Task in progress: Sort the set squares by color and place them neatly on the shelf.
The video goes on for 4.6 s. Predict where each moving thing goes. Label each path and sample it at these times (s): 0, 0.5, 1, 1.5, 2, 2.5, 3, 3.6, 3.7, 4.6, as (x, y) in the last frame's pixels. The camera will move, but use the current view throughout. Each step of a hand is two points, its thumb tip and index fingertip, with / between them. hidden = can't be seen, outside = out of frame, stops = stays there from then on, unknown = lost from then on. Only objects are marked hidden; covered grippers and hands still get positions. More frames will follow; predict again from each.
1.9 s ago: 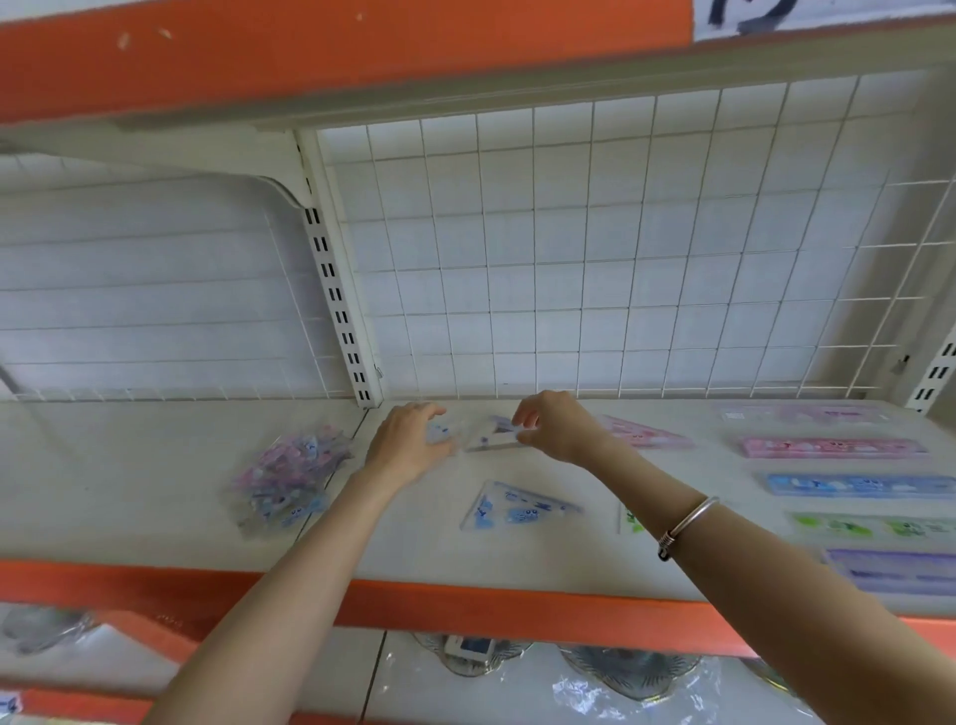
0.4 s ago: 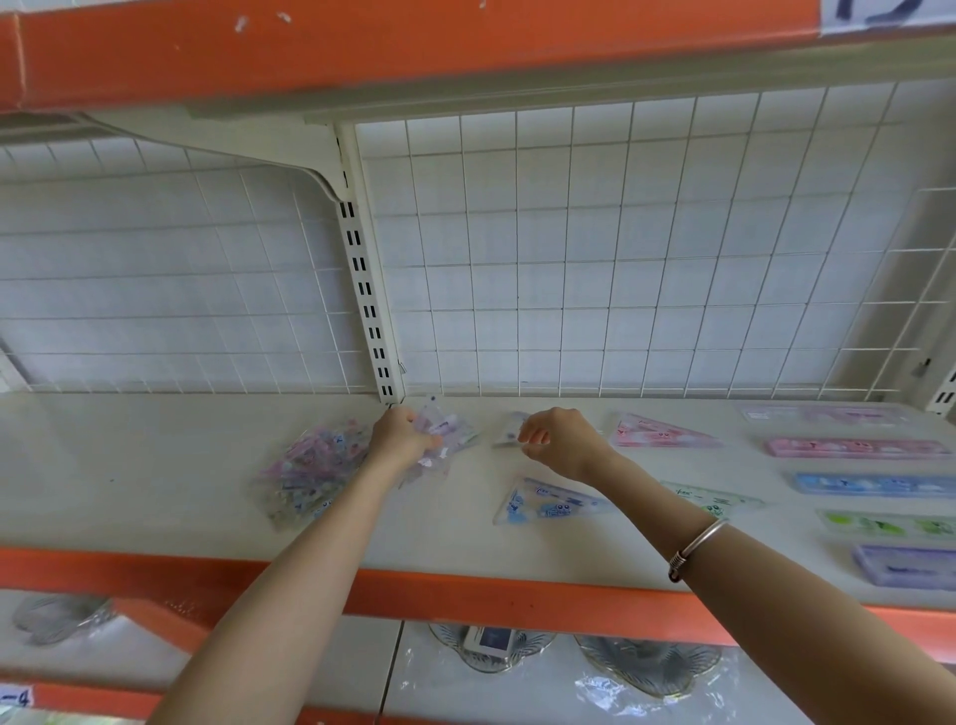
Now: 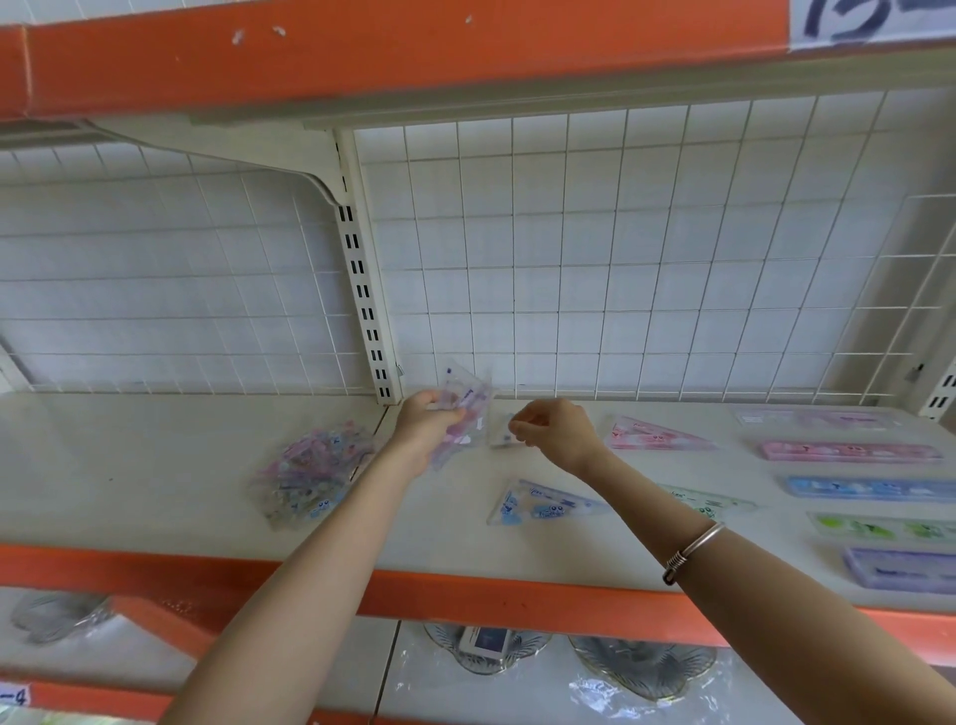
purple clear set square: (463, 407) (490, 397) (522, 392) (550, 399) (570, 395) (576, 397) (591, 395) (605, 398) (605, 400) (609, 407)
pink patterned set square: hidden (526, 411) (546, 414) (585, 408) (627, 409) (653, 430) (643, 439) stops
left hand: (464, 411)/(456, 398) (483, 408)/(481, 395) (506, 409)/(527, 404) (554, 402)/(552, 397) (559, 393)/(574, 394) (568, 410)/(576, 378) (586, 416)/(577, 373) (560, 403)/(558, 368) (564, 405)/(556, 368) (595, 424)/(575, 370)
right hand: (514, 424)/(514, 428) (540, 435)/(549, 408) (566, 411)/(559, 406) (582, 418)/(577, 387) (635, 421)/(628, 383) (669, 439)/(662, 412) (625, 405)/(629, 391) (644, 405)/(640, 392) (642, 403)/(639, 390) (633, 411)/(641, 394)

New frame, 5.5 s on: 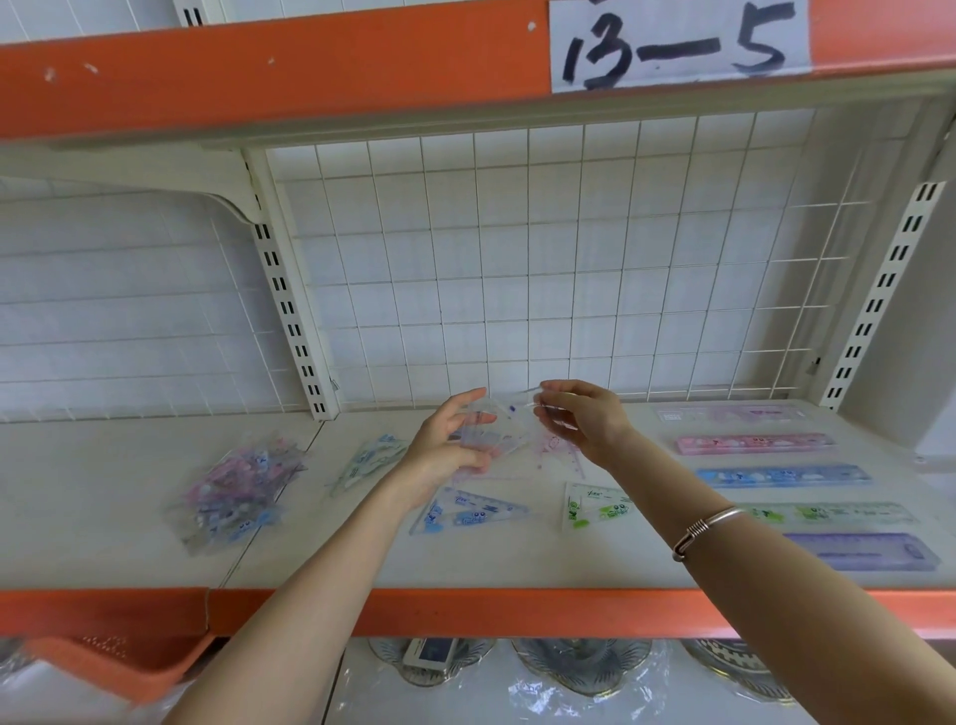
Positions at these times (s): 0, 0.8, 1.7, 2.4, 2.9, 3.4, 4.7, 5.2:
purple clear set square: (524, 420) (524, 431) (509, 426) (501, 427) (505, 428) (495, 419) (434, 436) (457, 440)
pale pink clear set square: (487, 439) (483, 525) (488, 534) stops
left hand: (487, 467)/(488, 394) (461, 517)/(485, 445) (486, 429)/(480, 439) (485, 422)/(481, 408) (498, 429)/(494, 417) (485, 415)/(478, 390) (415, 451)/(422, 432) (507, 540)/(496, 513)
right hand: (539, 400)/(539, 391) (535, 413)/(535, 404) (526, 407)/(528, 397) (522, 411)/(532, 404) (496, 435)/(508, 400) (508, 443)/(509, 411) (476, 443)/(461, 408) (503, 463)/(496, 451)

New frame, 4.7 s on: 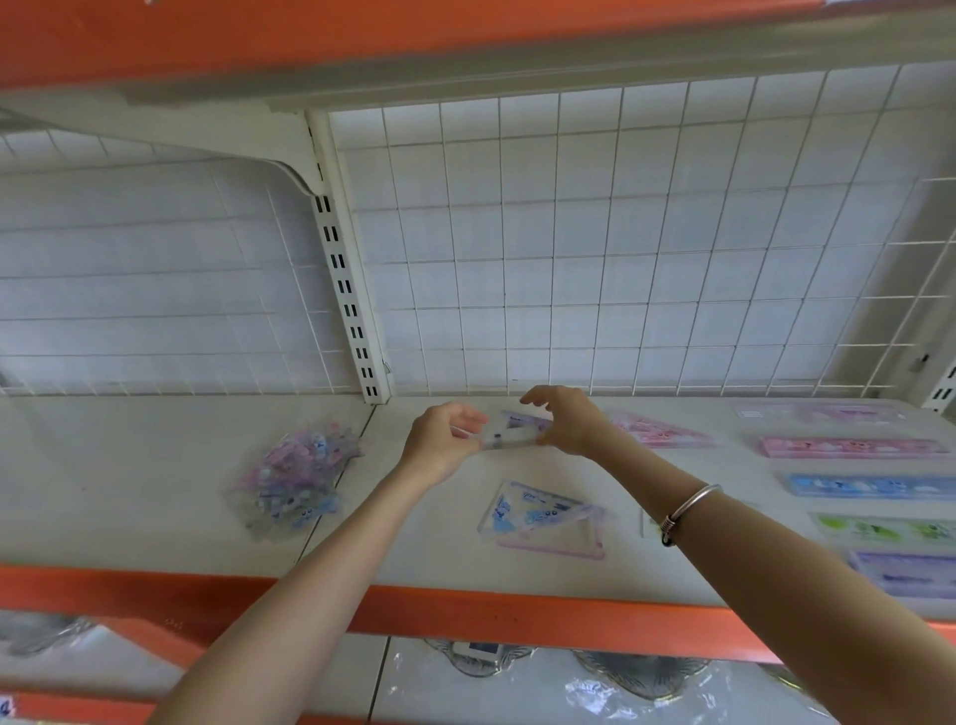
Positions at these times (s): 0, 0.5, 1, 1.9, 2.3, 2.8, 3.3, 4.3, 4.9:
purple clear set square: (506, 429) (533, 435) stops
pale pink clear set square: (565, 534) (561, 537) (562, 526) (442, 444) (434, 458) (377, 505) stops
blue patterned set square: (431, 447) (431, 447) (431, 447) (431, 447) (431, 447) (436, 443) (414, 424) (370, 419) (397, 415)
left hand: (480, 443)/(488, 423) (584, 543)/(570, 514) (578, 508)/(570, 500) (424, 430)/(411, 426) (421, 452)/(410, 417) (435, 461)/(408, 435) (404, 454)/(393, 450) (366, 442)/(356, 444) (387, 440)/(393, 429)
right hand: (541, 436)/(524, 397) (575, 459)/(566, 446) (586, 454)/(579, 454) (465, 462)/(460, 427) (466, 474)/(454, 438) (500, 473)/(487, 433) (488, 468)/(476, 429) (408, 504)/(397, 468) (409, 517)/(399, 485)

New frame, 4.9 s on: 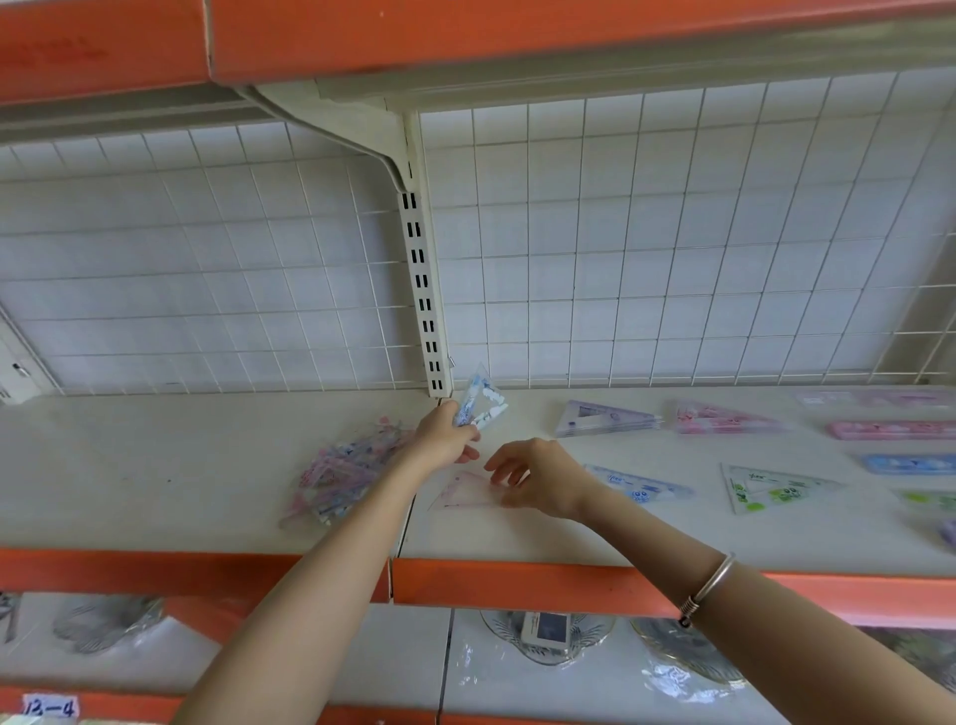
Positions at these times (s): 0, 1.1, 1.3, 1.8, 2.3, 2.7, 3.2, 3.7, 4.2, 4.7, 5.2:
blue patterned set square: (480, 404) (566, 381) (591, 381) (697, 360) (718, 365) (731, 369) (763, 378) (702, 377) (670, 417) (647, 489) (664, 492)
green patterned set square: hidden (632, 398) (696, 386) (798, 387) (821, 410) (839, 479) (851, 482) (851, 482) (851, 482) (851, 482) (833, 488)
left hand: (468, 428)/(470, 419) (569, 415)/(573, 402) (595, 407)/(596, 398) (691, 375)/(695, 377) (699, 398)/(695, 391) (702, 396)/(704, 386) (711, 395)/(723, 392) (672, 404)/(635, 370) (607, 406)/(607, 399) (598, 410)/(593, 406) (724, 466)/(713, 442)
right hand: (502, 500)/(488, 470) (626, 407)/(648, 406) (670, 391)/(692, 391) (719, 407)/(713, 403) (749, 435)/(733, 391) (788, 495)/(756, 462) (754, 424)/(750, 423) (695, 417)/(707, 376) (675, 439)/(669, 407) (649, 501)/(633, 469) (771, 491)/(740, 451)

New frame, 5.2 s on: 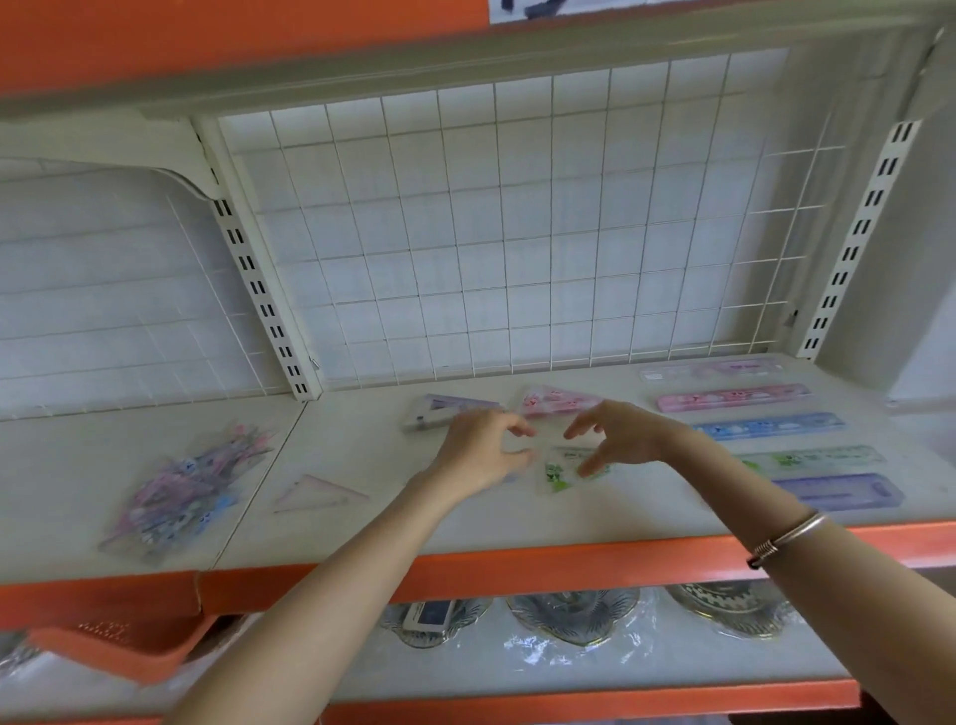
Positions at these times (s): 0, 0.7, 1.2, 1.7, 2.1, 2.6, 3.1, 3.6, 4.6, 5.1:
green patterned set square: (565, 469) (596, 468) (616, 463) (611, 459) (611, 455) (615, 452) (611, 465) (597, 470) (585, 470) (596, 470)
left hand: (536, 450)/(533, 427) (566, 492)/(555, 441) (579, 460)/(593, 427) (574, 455)/(583, 423) (565, 447)/(551, 396) (584, 467)/(582, 408) (570, 483)/(560, 430) (566, 475)/(558, 455) (531, 426)/(521, 411) (536, 413)/(525, 382)
right hand: (579, 470)/(564, 433) (600, 474)/(598, 446) (627, 464)/(607, 461) (622, 465)/(606, 457) (618, 474)/(597, 429) (624, 469)/(609, 425) (624, 477)/(611, 444) (616, 483)/(608, 449) (597, 482)/(597, 448) (580, 410)/(580, 377)

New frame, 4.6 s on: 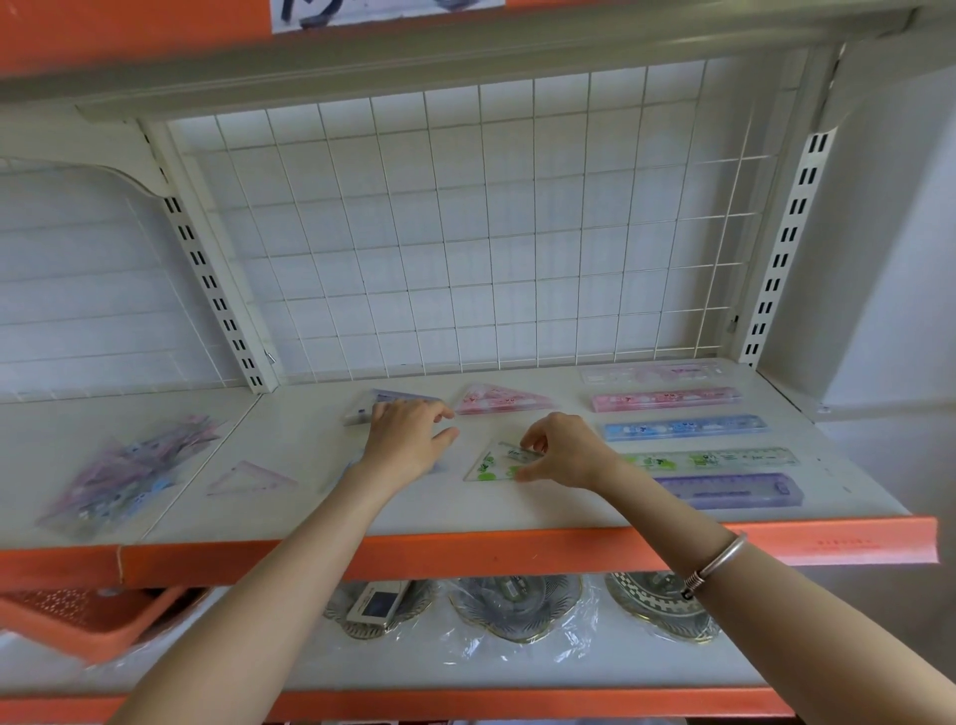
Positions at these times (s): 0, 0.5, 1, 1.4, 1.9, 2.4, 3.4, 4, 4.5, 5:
pink patterned set square: (496, 399) (489, 401) (495, 398) (503, 398) (504, 398) (499, 392) (507, 394) (509, 387) (512, 388) (513, 395)
left hand: (454, 419)/(450, 405) (468, 409)/(462, 379) (480, 412)/(469, 387) (485, 414)/(470, 395) (491, 419)/(492, 407) (490, 407)/(481, 395) (469, 383)/(481, 387) (482, 382)/(478, 373) (474, 394)/(500, 361) (483, 406)/(498, 372)
right hand: (515, 475)/(523, 444) (511, 407)/(518, 376) (509, 412)/(517, 392) (511, 415)/(521, 391) (513, 425)/(523, 402) (523, 397)/(510, 389) (532, 411)/(516, 380) (539, 396)/(534, 394) stops

